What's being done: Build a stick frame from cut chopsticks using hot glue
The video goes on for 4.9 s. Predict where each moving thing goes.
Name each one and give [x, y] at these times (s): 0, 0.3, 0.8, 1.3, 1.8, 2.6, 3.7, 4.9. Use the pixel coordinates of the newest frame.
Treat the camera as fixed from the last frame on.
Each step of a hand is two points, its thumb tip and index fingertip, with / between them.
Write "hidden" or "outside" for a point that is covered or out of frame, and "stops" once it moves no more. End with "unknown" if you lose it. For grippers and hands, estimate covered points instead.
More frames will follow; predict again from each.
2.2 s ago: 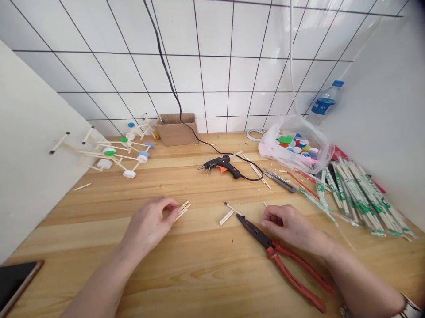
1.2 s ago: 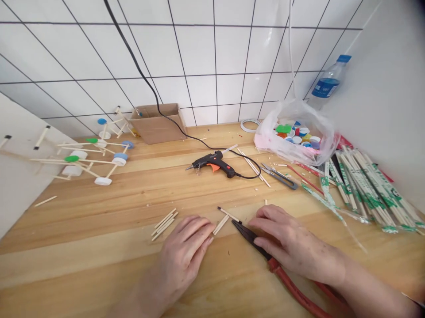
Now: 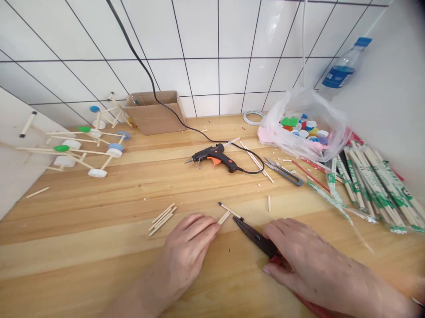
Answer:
red-handled pliers: [274, 254] [274, 253] [275, 255] [282, 226] [282, 216] [291, 220] stops
left hand: [211, 234]/[225, 229] [212, 233]/[225, 229] [211, 234]/[225, 230] [211, 239]/[228, 235] [209, 236]/[223, 233] [208, 215]/[217, 217] [213, 210]/[223, 215] [209, 209]/[221, 213]
right hand: [272, 266]/[265, 250] [273, 265]/[268, 254] [278, 259]/[270, 256] [286, 229]/[280, 230] [289, 218]/[282, 218] [233, 237]/[235, 232] [233, 226]/[234, 232] [232, 229]/[232, 227]

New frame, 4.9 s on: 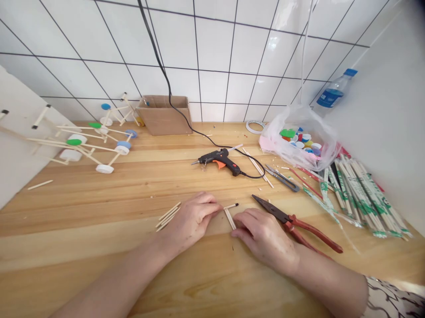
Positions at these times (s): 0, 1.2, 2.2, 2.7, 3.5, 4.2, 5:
right hand: [235, 229]/[235, 227] [237, 227]/[237, 231] [236, 228]/[235, 228] [234, 227]/[235, 230] [237, 224]/[236, 230] [236, 226]/[235, 227] [245, 212]/[237, 210]

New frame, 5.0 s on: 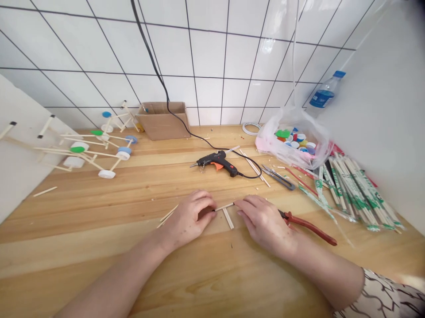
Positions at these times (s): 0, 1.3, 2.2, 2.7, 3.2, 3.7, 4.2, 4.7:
left hand: [213, 211]/[217, 211] [214, 200]/[215, 199] [213, 203]/[213, 210] [211, 204]/[214, 211] [211, 203]/[216, 207] [215, 205]/[222, 209] [214, 204]/[222, 209] [210, 204]/[221, 210]
right hand: [242, 211]/[235, 209] [240, 201]/[238, 207] [238, 206]/[233, 211] [236, 206]/[232, 210] [232, 219]/[229, 222] [223, 230]/[224, 234] [224, 228]/[223, 235] [227, 226]/[225, 237]

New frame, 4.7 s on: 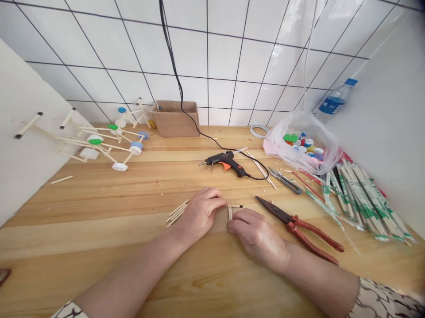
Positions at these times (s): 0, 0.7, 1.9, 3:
red-handled pliers: [292, 223] [292, 223] [292, 223] [286, 198]
left hand: [218, 203]/[228, 209] [220, 203]/[229, 209] [219, 199]/[224, 201] [229, 211]/[213, 233]
right hand: [234, 224]/[231, 235] [234, 223]/[231, 233] [260, 214]/[257, 217] [301, 206]/[296, 202]

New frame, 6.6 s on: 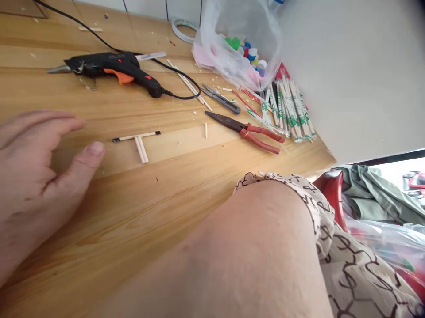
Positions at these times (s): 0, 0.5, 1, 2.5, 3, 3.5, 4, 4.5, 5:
cut chopstick piece: hidden hidden hidden [20, 154] [61, 159] [110, 165] [145, 169] [146, 165] [144, 164]

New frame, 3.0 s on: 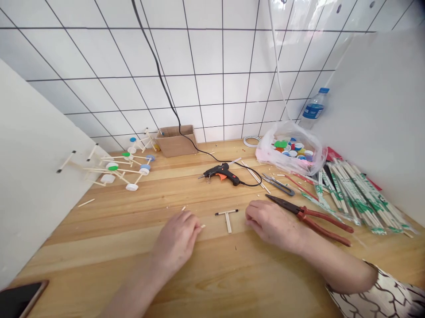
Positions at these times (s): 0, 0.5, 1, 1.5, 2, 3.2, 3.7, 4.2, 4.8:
cut chopstick piece: [201, 227] [216, 233] [230, 238] [231, 235] stops
left hand: [195, 222]/[196, 234] [220, 247]/[224, 258] [219, 239]/[219, 246] [222, 234]/[222, 243] [221, 232]/[221, 242] [176, 224]/[178, 227] [175, 224]/[177, 228] stops
right hand: [251, 219]/[253, 225] [233, 251]/[234, 256] [241, 236]/[242, 241] [240, 233]/[242, 237] [240, 232]/[240, 236] [242, 232]/[240, 237] [239, 231]/[239, 237] [247, 232]/[242, 235] [247, 233]/[242, 235]

